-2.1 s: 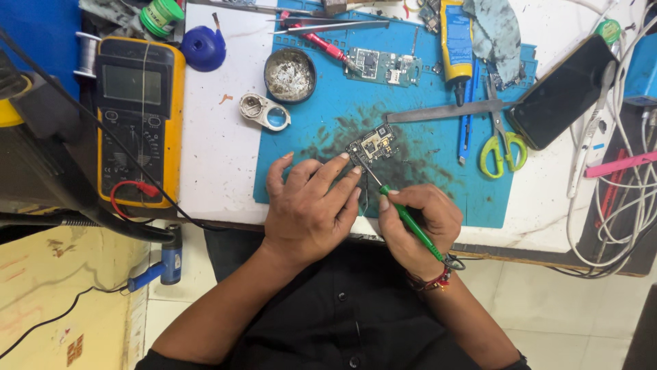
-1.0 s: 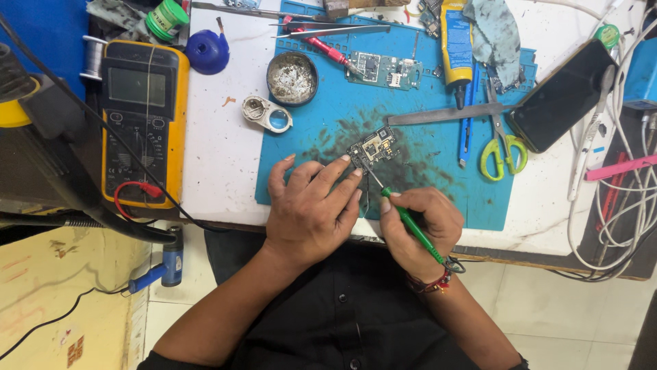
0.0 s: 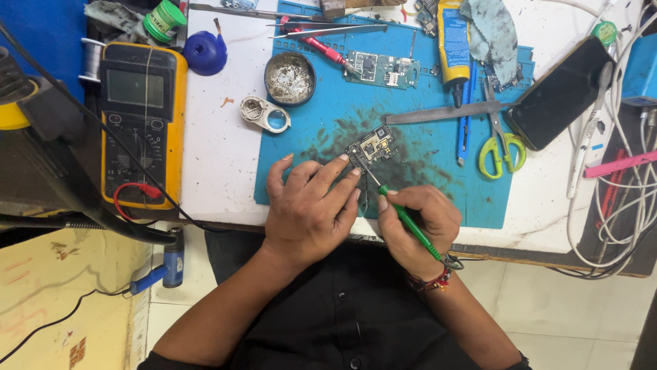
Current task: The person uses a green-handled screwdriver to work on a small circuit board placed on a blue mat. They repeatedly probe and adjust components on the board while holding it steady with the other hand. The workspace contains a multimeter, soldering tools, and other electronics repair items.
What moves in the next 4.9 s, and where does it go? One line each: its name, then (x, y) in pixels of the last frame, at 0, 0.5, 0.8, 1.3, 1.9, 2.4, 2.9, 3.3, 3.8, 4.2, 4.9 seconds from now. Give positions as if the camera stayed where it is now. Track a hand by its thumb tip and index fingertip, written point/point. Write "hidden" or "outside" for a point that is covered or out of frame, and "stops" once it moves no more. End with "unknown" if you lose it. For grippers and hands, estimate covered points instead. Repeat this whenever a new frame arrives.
green-handled soldering iron: (401, 213) (399, 212) (401, 211) (401, 210) (419, 209) (458, 247) (475, 275) (468, 257) (487, 254) (413, 228) (406, 235)
small black and gold circuit board: (370, 146) (369, 146) (369, 146) (369, 146) (370, 145) (371, 157) (370, 170) (362, 169) (357, 153) stops
left hand: (355, 193)/(355, 171) (355, 192)/(355, 171) (355, 193)/(355, 171) (354, 193)/(355, 171) (353, 192)/(355, 169) (364, 184)/(352, 133) (375, 202)/(362, 148) (365, 195)/(372, 133) (353, 192)/(341, 158) (353, 196)/(350, 178) (352, 200)/(353, 180)
right hand: (384, 197)/(393, 197) (384, 196)/(392, 196) (383, 195)/(392, 195) (384, 195)/(393, 195) (404, 194)/(412, 189) (448, 238)/(450, 230) (459, 262)/(462, 247) (465, 244)/(466, 240) (482, 232)/(482, 230) (401, 214)/(412, 212) (393, 220)/(404, 220)

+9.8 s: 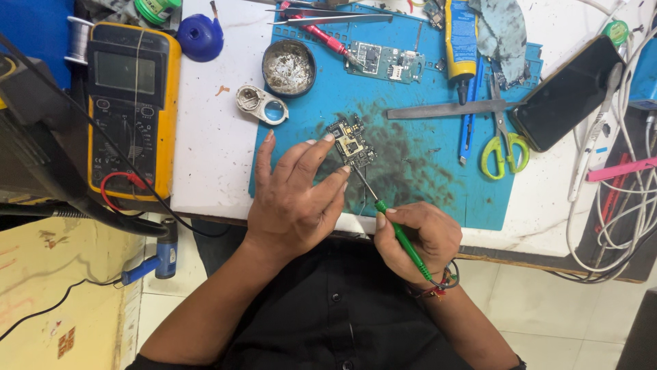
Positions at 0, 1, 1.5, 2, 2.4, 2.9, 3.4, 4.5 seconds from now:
green-handled soldering iron: (396, 229) (398, 231) (397, 230) (396, 229) (396, 229) (421, 223) (402, 251) (412, 222)
left hand: (342, 191)/(344, 170) (341, 190)/(343, 170) (341, 190)/(343, 169) (342, 189)/(344, 169) (341, 190)/(343, 169) (344, 183)/(330, 160) (356, 169)/(339, 122) (349, 187)/(331, 155)
right hand: (382, 213)/(393, 214) (384, 214)/(394, 215) (383, 213)/(393, 214) (383, 213)/(393, 214) (383, 212)/(393, 213) (412, 205)/(423, 202) (394, 249)/(385, 237) (397, 206)/(408, 200)

